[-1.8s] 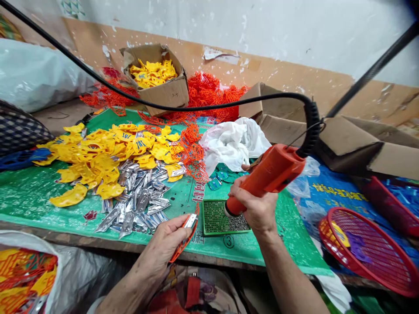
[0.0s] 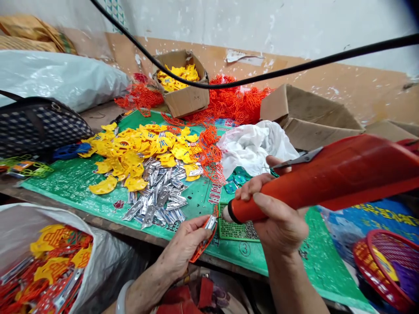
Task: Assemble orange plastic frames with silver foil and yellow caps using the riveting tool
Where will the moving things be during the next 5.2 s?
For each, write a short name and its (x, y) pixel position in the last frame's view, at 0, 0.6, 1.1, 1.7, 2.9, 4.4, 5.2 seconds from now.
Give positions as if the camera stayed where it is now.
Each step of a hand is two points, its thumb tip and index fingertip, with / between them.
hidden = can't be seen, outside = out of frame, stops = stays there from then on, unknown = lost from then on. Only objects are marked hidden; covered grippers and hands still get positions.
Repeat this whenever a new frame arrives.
orange electric screwdriver: (324, 179) (306, 178) (301, 186) (318, 188) (302, 192) (287, 181) hidden
orange plastic frame with silver trim: (206, 238) (205, 239) (205, 239) (206, 233) (210, 227) (211, 230) (210, 231)
left hand: (216, 233)/(224, 221) (217, 233)/(225, 221) (218, 231)/(224, 222) (216, 223)/(217, 211) (216, 216)/(210, 215) (217, 213)/(214, 218) unknown
right hand: (255, 195)/(270, 163) (242, 196)/(259, 162) (230, 204)/(238, 177) (257, 197)/(273, 172) (252, 199)/(262, 184) (233, 202)/(241, 177) (211, 214)/(214, 212)

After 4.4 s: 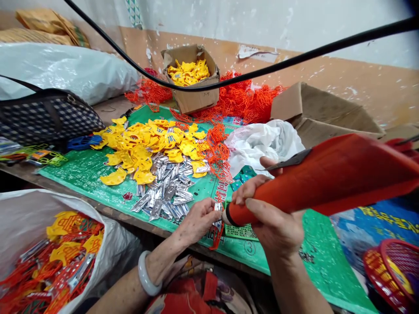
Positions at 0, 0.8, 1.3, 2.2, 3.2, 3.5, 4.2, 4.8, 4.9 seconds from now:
orange plastic frame with silver trim: (217, 227) (218, 228) (218, 228) (195, 222) (193, 223) (189, 225) (193, 221) (201, 213) (205, 217)
yellow plastic cap: (198, 169) (198, 169) (198, 169) (198, 169) (198, 169) (198, 169) (204, 196) (212, 208) (219, 212)
silver foil piece: (203, 168) (203, 168) (203, 168) (198, 171) (216, 199) stops
right hand: (246, 200)/(255, 175) (223, 210)/(226, 208) (234, 209)/(236, 202) (200, 177)/(197, 179) (218, 186)/(218, 189) (208, 185)/(200, 178) (216, 198)/(208, 200) (205, 217)/(211, 195) (212, 223)/(221, 197)

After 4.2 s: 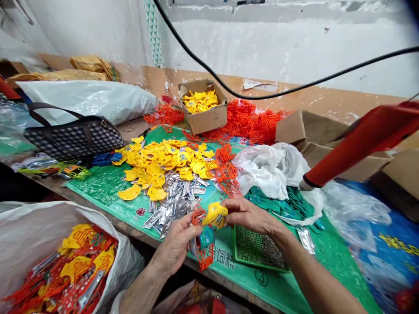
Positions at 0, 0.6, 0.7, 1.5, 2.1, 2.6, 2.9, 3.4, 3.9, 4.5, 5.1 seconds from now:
orange plastic frame with silver trim: (205, 240) (212, 232) (216, 237) (210, 233) (210, 235) (210, 234) (210, 234) (213, 232) (217, 229) (224, 251) (218, 269)
yellow plastic cap: (215, 215) (228, 227) (235, 232) (246, 241) (244, 244) (245, 245) (246, 245) (251, 243) (257, 240) (243, 236) (236, 236)
left hand: (206, 227)/(210, 212) (213, 246)/(226, 246) (214, 252)/(231, 239) (227, 255)/(242, 240) (226, 259)/(239, 244) (226, 261)/(241, 246) (224, 264)/(241, 246) (227, 262)/(241, 240) (231, 259)/(248, 234) (231, 255)/(237, 259) (221, 232)/(224, 248)
right hand: (226, 218)/(219, 219) (218, 236)/(222, 214) (225, 244)/(231, 217) (234, 272)/(239, 226) (231, 272)/(237, 228) (231, 273)/(236, 228) (229, 273)/(235, 228) (232, 266)/(239, 225) (231, 265)/(239, 223) (231, 243)/(226, 215) (224, 238)/(224, 228)

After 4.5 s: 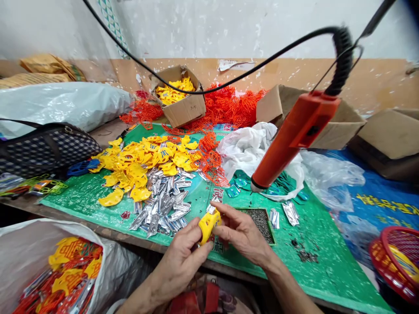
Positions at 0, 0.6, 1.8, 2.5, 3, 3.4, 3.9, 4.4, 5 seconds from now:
orange electric screwdriver: (296, 138) (296, 138) (276, 132) (284, 182) (283, 183) (282, 185) (312, 176) (292, 178) (288, 180)
orange plastic frame with silver trim: (205, 240) (202, 258) (206, 273) (207, 272) (207, 271) (212, 273) stops
yellow plastic cap: (209, 224) (208, 224) (206, 235) (206, 233) (207, 233) (213, 234) stops
left hand: (212, 242)/(219, 245) (201, 223)/(208, 237) (211, 239)/(212, 248) (211, 236)/(214, 242) (211, 237)/(214, 244) (218, 237)/(218, 245) stops
right hand: (210, 231)/(206, 205) (208, 227)/(208, 218) (249, 158)/(260, 143) (244, 193)/(253, 180) (244, 194)/(253, 185) (243, 197)/(250, 196) (244, 199)/(256, 179) (227, 205)/(234, 201) (226, 205)/(233, 198)

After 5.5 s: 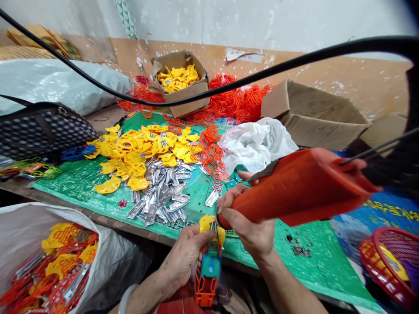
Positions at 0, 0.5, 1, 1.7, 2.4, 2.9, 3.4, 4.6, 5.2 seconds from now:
orange electric screwdriver: (296, 189) (317, 181) (293, 185) (296, 185) (319, 192) (319, 192) (318, 188) (322, 199) (300, 190)
orange plastic frame with silver trim: (209, 267) (209, 259) stops
left hand: (220, 231)/(215, 241) (218, 227)/(216, 234) (220, 229)/(218, 237) (218, 227)/(217, 232) (217, 224)/(217, 228) (217, 224)/(216, 228) (217, 224)/(218, 229) (217, 225)/(215, 231) (217, 229)/(221, 235)
right hand: (221, 209)/(226, 207) (254, 195)/(261, 194) (247, 196)/(254, 195) (248, 197)/(256, 197) (249, 212)/(267, 174) (247, 212)/(266, 175) (251, 210)/(270, 173) (240, 213)/(248, 199) (249, 201)/(256, 202)

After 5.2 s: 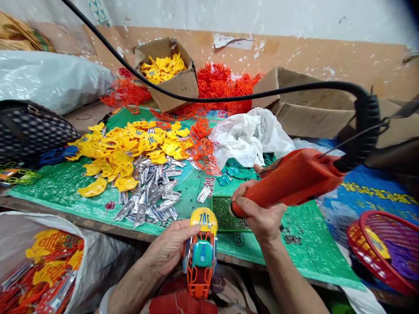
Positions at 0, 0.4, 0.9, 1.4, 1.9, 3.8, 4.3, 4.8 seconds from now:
orange electric screwdriver: (288, 181) (283, 182) (284, 181) (311, 179) (288, 178) hidden outside (192, 158)
orange plastic frame with silver trim: (201, 256) (199, 253) (196, 253) (198, 256) (197, 256) (173, 260) outside hidden
yellow plastic cap: (204, 220) (203, 217) (205, 220) (209, 224) (207, 224) (180, 231) outside hidden
left hand: (207, 226)/(211, 232) (202, 220)/(207, 228) (199, 219)/(203, 225) (203, 220)/(205, 224) (202, 220)/(204, 224) (188, 252)/(185, 230) outside (140, 232)/(146, 220)
right hand: (238, 196)/(245, 196) (235, 196)/(243, 194) (238, 194)/(245, 195) (232, 209)/(243, 201) (213, 209)/(219, 203) (197, 181)/(207, 181) unknown

